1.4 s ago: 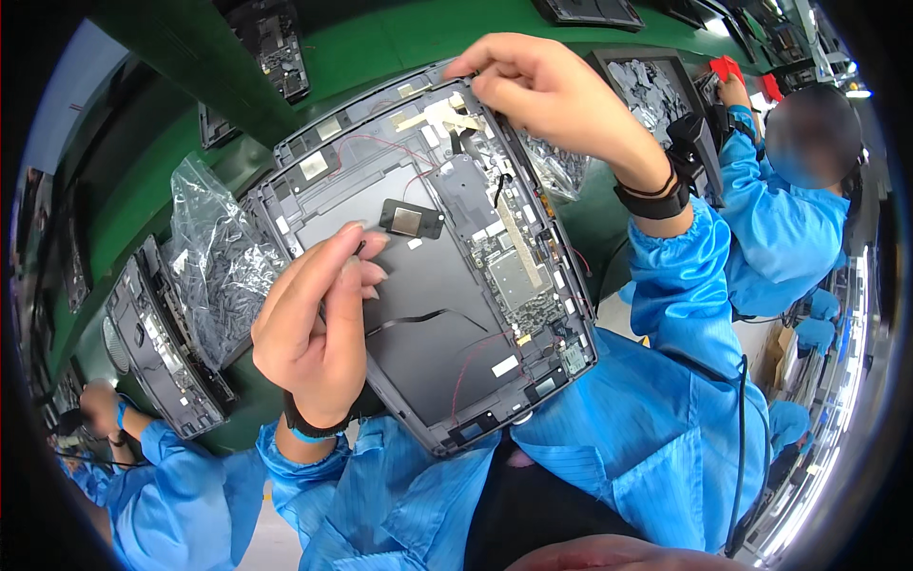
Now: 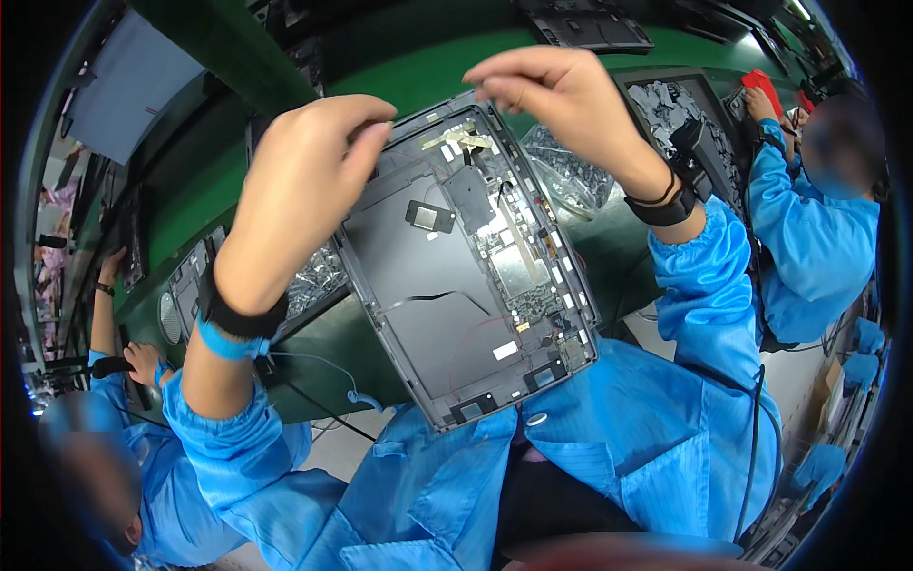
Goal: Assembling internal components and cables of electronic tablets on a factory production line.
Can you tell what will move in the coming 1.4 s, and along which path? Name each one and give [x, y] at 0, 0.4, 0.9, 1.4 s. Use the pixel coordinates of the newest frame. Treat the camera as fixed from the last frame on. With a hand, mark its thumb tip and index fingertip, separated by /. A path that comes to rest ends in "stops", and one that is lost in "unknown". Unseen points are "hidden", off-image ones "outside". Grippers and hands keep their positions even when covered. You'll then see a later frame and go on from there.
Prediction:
left hand: [377, 128]/[379, 112] [427, 132]/[429, 125] [427, 132]/[416, 129] [437, 134]/[434, 130]
right hand: [489, 88]/[470, 78] [478, 126]/[473, 116] [460, 112]/[449, 105] [463, 130]/[458, 120]

